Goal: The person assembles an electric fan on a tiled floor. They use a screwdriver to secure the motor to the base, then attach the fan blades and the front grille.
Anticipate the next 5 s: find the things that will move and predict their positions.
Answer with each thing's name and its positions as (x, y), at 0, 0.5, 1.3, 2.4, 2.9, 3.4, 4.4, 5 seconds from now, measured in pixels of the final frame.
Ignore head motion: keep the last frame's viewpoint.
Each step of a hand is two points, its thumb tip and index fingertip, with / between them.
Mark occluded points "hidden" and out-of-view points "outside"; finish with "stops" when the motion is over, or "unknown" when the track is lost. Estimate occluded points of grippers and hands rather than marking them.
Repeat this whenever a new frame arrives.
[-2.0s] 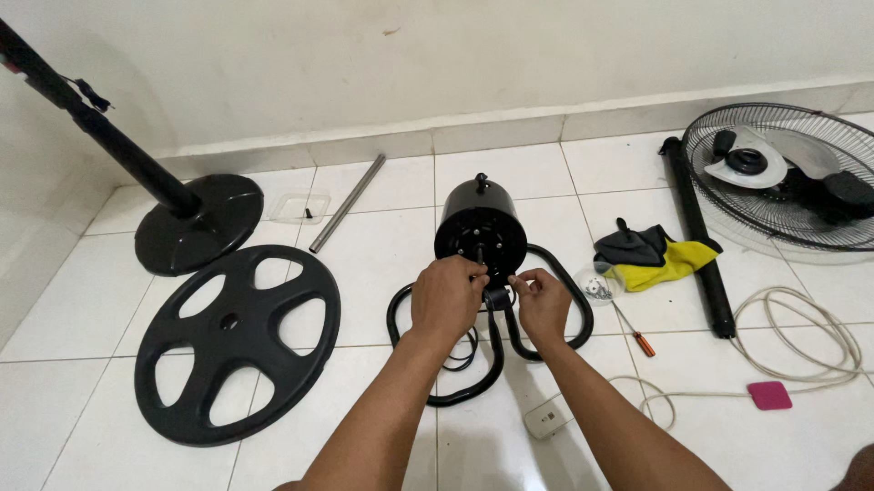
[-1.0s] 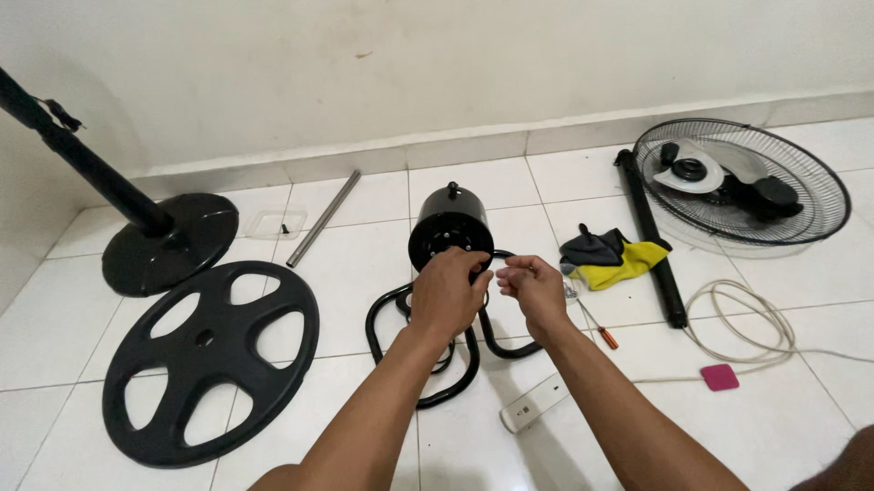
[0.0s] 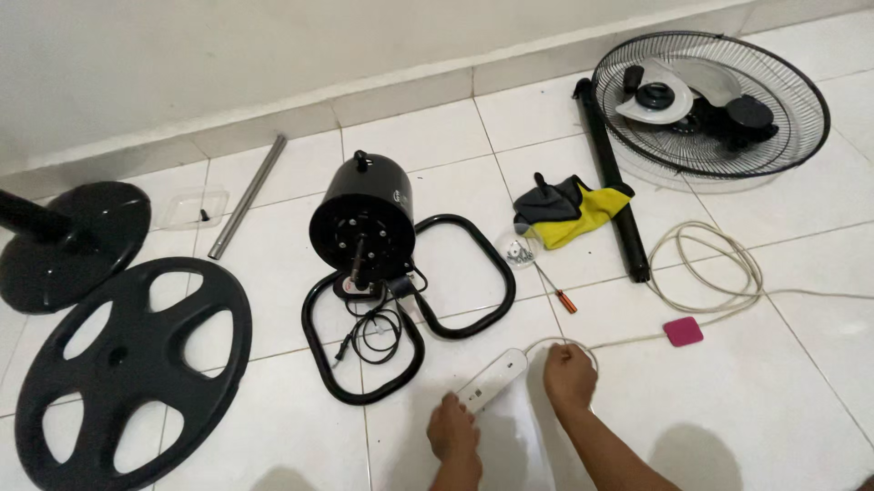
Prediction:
orange-handled screwdriver: (554, 288) (554, 288) (554, 288) (554, 288) (554, 288) (577, 285) (581, 193) (492, 201)
left hand: (450, 393)/(462, 400) (482, 397)/(495, 400) (582, 241)/(571, 247) (681, 306)/(679, 286) (567, 195)/(566, 186) (384, 183)/(391, 174) (342, 213)/(327, 171) (268, 278)/(247, 216)
right hand: (555, 343)/(556, 355) (612, 330)/(600, 343) (692, 260)/(696, 253) outside (605, 312)/(605, 305) (546, 256)/(552, 249) (582, 226)/(610, 222) (456, 251)/(467, 258)

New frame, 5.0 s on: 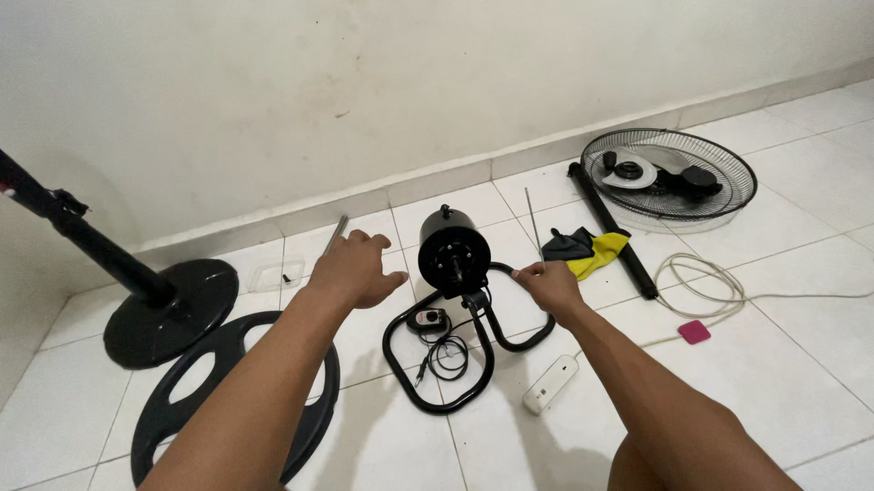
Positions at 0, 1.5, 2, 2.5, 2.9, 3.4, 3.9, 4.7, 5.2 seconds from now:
orange-handled screwdriver: (537, 239) (513, 274) (515, 280) (518, 280) (520, 278) (523, 281) (516, 306) (503, 319) (502, 315)
left hand: (404, 277)/(385, 242) (438, 254)/(432, 229) (435, 253)/(434, 232) (445, 289)/(421, 231) (464, 302)/(416, 234) (451, 307)/(406, 249) (480, 311)/(494, 313) (483, 292)/(489, 294) (483, 291)/(489, 294)
right hand: (515, 274)/(522, 282) (490, 296)/(489, 288) (491, 295)/(491, 290) (490, 294)/(489, 289) (491, 295)/(491, 288) (530, 309)/(535, 299) (525, 324)/(526, 321) (513, 339)/(516, 341) (515, 335)/(517, 338)

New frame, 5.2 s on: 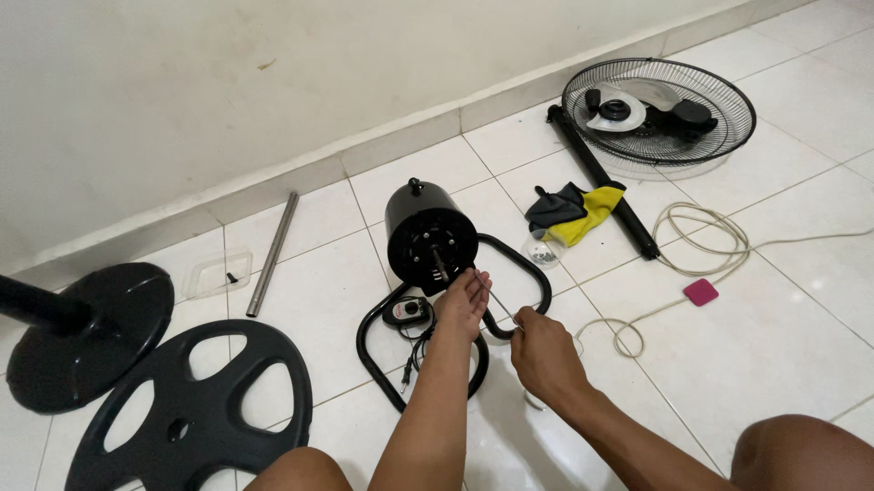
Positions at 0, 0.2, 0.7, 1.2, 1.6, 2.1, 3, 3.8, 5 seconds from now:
orange-handled screwdriver: (508, 315) (510, 315) (506, 315) (503, 317) (504, 308) (502, 305) (506, 304) (506, 299) (528, 286)
left hand: (469, 270)/(476, 273) (468, 271)/(476, 274) (469, 269)/(476, 273) (472, 269)/(476, 270) (470, 270)/(475, 268) (458, 271)/(461, 274) (465, 271)/(453, 259) (470, 270)/(458, 265) (457, 282)/(437, 286)
right hand: (520, 329)/(521, 330) (517, 331)/(520, 330) (506, 327)/(509, 325) (500, 328)/(505, 318) (512, 311)/(501, 308) (508, 317)/(507, 312) (515, 310)/(515, 319) (512, 310)/(514, 308) (529, 301)/(530, 306)

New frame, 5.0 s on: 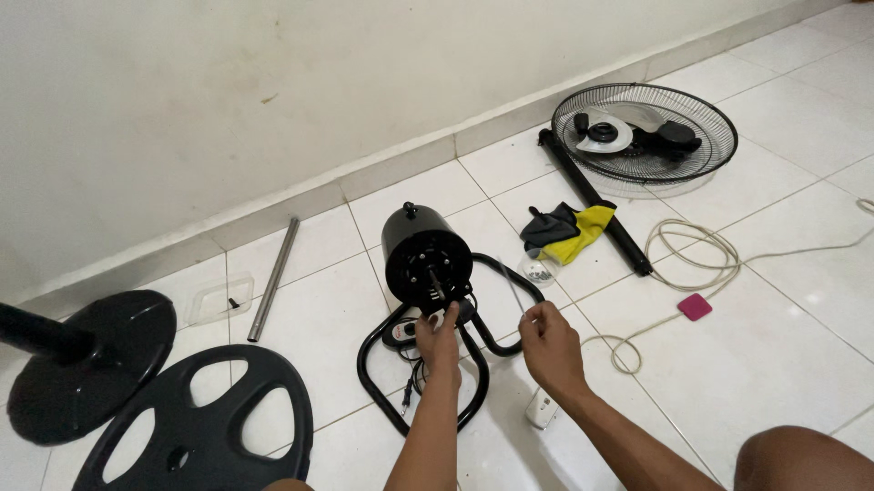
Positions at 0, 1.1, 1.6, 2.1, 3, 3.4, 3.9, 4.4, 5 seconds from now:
orange-handled screwdriver: (522, 307) (496, 275) (473, 277) (473, 274) (573, 252) (592, 237) (571, 249) (533, 221) (452, 231)
left hand: (454, 304)/(434, 308) (428, 277)/(420, 282) (434, 278)/(428, 281) (438, 276)/(431, 281) (410, 270)/(403, 264) (435, 243)/(426, 240) (462, 227)/(453, 213) (457, 256)/(448, 242) (533, 324)/(518, 315)
right hand: (523, 321)/(525, 326) (471, 292)/(479, 291) (470, 288)/(479, 288) (465, 287)/(472, 283) (548, 276)/(549, 269) (617, 255)/(612, 245) (567, 267)/(571, 268) (522, 236)/(532, 241) (451, 230)/(444, 245)

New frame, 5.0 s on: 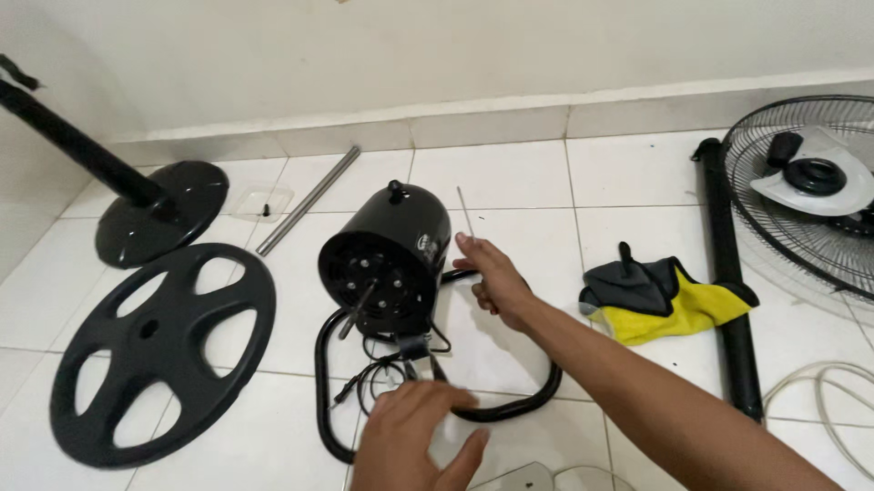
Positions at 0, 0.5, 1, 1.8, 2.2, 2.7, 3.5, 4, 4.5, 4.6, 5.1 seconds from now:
orange-handled screwdriver: (472, 239) (478, 265) (471, 242) (504, 263) (548, 255) (522, 234) (490, 255) (498, 233) (490, 243) stops
black fan motor on tubular stand: (385, 261) (399, 253) (394, 243) (422, 205) (432, 202) (421, 203) (435, 202) (435, 199) stops
left hand: (471, 423)/(461, 398) (445, 327)/(411, 313) (448, 313)/(414, 304) (426, 269)/(368, 224) (423, 301)/(384, 233) (423, 297)/(354, 249) (431, 275)/(420, 256) (430, 275)/(419, 257) (427, 274)/(418, 256) (425, 274)/(419, 257) (415, 262)/(404, 238)
right hand: (464, 238)/(462, 250) (460, 260)/(455, 257) (470, 239)/(450, 255) (487, 252)/(483, 246) (521, 267)/(523, 267) (500, 228)/(495, 228) (494, 222)/(489, 239) (471, 234)/(491, 234) (444, 248)/(484, 237) (448, 247)/(484, 236) (436, 256)/(481, 234)

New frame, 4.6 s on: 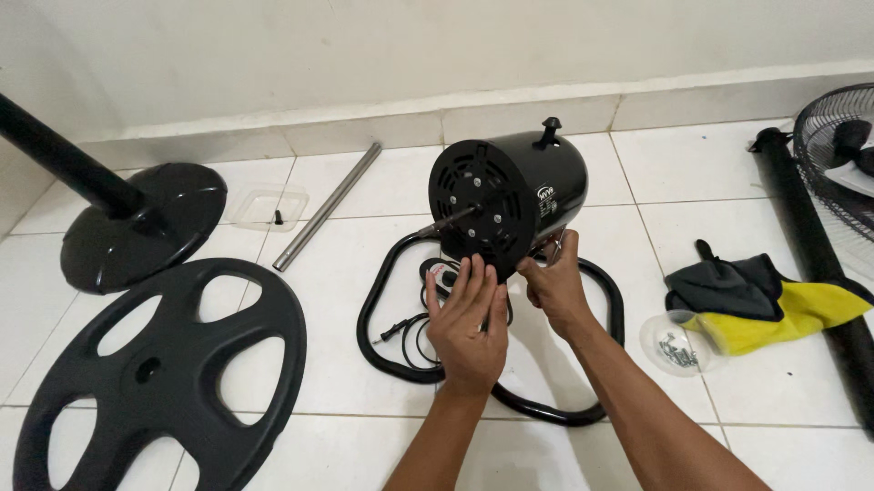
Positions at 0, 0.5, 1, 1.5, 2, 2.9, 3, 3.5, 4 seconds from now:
orange-handled screwdriver: (556, 247) (552, 247) (560, 256) (707, 318) (656, 323) (716, 303) (673, 307) (577, 315) (585, 242)
small metal screw: hidden hidden hidden hidden hidden (671, 317) (617, 320) (524, 324) (479, 269)
left hand: (500, 286)/(491, 267) (488, 273)/(468, 245) (488, 278)/(467, 247) (541, 331)/(538, 310) (560, 349)/(561, 328) (561, 355)/(565, 336) (573, 358)/(573, 336) (520, 334)/(520, 317) (479, 278)/(476, 264)
right hand: (517, 253)/(544, 240) (500, 265)/(541, 237) (522, 257)/(546, 234) (682, 330)/(689, 337) (669, 352)/(668, 344) (672, 316)/(677, 313) (621, 327)/(615, 322) (534, 319)/(529, 330) (566, 237)/(553, 234)

